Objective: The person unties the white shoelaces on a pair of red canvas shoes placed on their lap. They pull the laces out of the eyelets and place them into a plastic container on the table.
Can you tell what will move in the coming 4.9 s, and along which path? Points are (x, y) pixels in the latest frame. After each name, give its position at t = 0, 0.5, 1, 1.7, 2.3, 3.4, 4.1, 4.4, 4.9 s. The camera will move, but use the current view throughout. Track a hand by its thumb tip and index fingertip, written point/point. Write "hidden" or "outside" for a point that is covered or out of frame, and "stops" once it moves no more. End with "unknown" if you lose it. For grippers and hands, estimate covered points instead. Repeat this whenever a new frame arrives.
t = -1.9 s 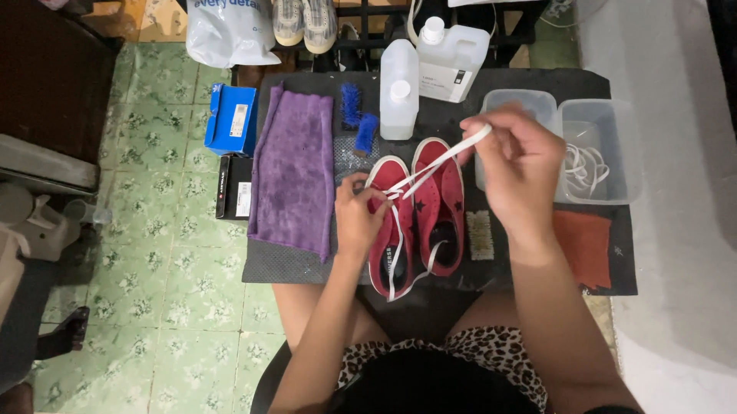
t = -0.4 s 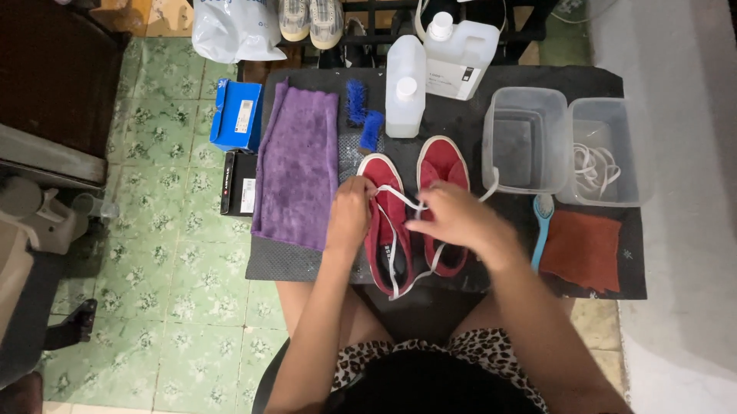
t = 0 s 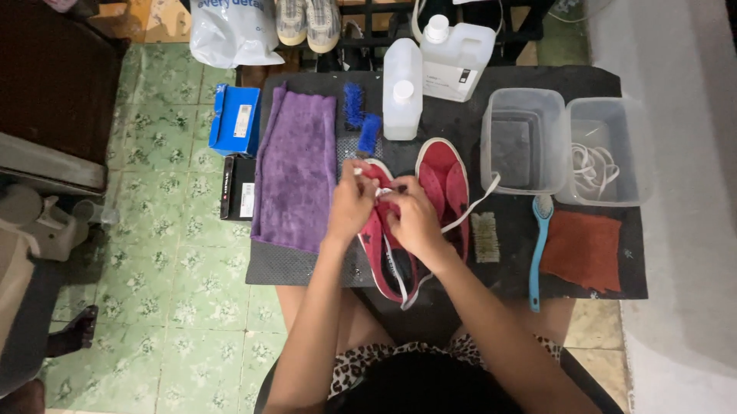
white shoelace: (391, 201) (387, 201) (383, 194) (391, 185) (390, 244) (403, 219) (403, 187) (429, 131) (448, 113)
left hand: (379, 183)/(373, 171) (366, 207)/(368, 186) (379, 175)/(383, 179) (370, 183)/(381, 180) (388, 219)/(388, 180) (394, 194)/(392, 193) (396, 215)/(397, 184) (394, 211)/(397, 187) (430, 203)/(421, 168)
right hand: (387, 215)/(384, 206) (377, 200)/(382, 198) (381, 210)/(380, 205) (402, 197)/(401, 189) (411, 260)/(399, 261) (409, 201)/(410, 198) (399, 158)/(399, 165) (477, 51)/(469, 67) (526, 22)/(500, 2)

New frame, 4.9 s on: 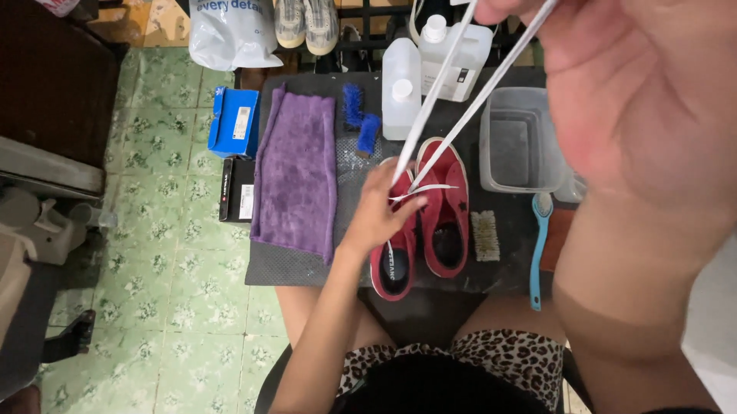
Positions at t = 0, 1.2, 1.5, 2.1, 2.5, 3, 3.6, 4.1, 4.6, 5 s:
white shoelace: (443, 98) (392, 175) (408, 141) (442, 182) (417, 190) (449, 190) (613, 133) (581, 166) (591, 160) (591, 160)
red canvas shoe: (394, 231) (387, 234) (390, 226) (392, 227) (392, 227) (392, 227) (392, 227) (392, 227) (386, 227) (372, 220)
left hand: (426, 199)/(417, 163) (413, 214)/(397, 179) (412, 213)/(375, 171) (463, 216)/(423, 124) (371, 192)/(382, 204) (397, 172)/(407, 179) (462, 224)/(469, 200) (400, 226)/(399, 205) (387, 245)/(370, 209) (354, 228)/(350, 217)
right hand: (520, 3)/outside (381, 173)/(385, 183) (432, 123)/(416, 142) (468, 182)/(488, 221) (459, 203)/(450, 195) (497, 213)/(489, 230) (630, 96)/(624, 101) (592, 139)/(576, 144) (473, 217)/(475, 200) (452, 225)/(452, 225)

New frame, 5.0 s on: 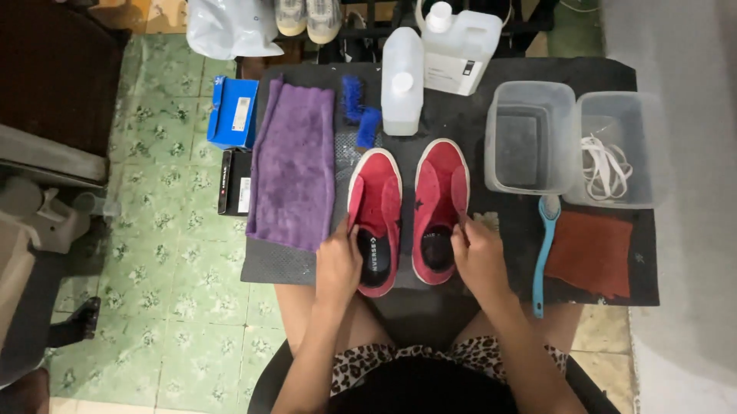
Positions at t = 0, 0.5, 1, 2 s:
red canvas shoe: (374, 222) (340, 221) (348, 220) (371, 231)
left hand: (356, 230)/(352, 219) (321, 229)/(318, 219) (338, 234)/(325, 217) (413, 131)/(375, 91)
right hand: (456, 229)/(457, 230) (457, 236)/(458, 245) (468, 238)/(467, 253) (450, 174)/(455, 166)

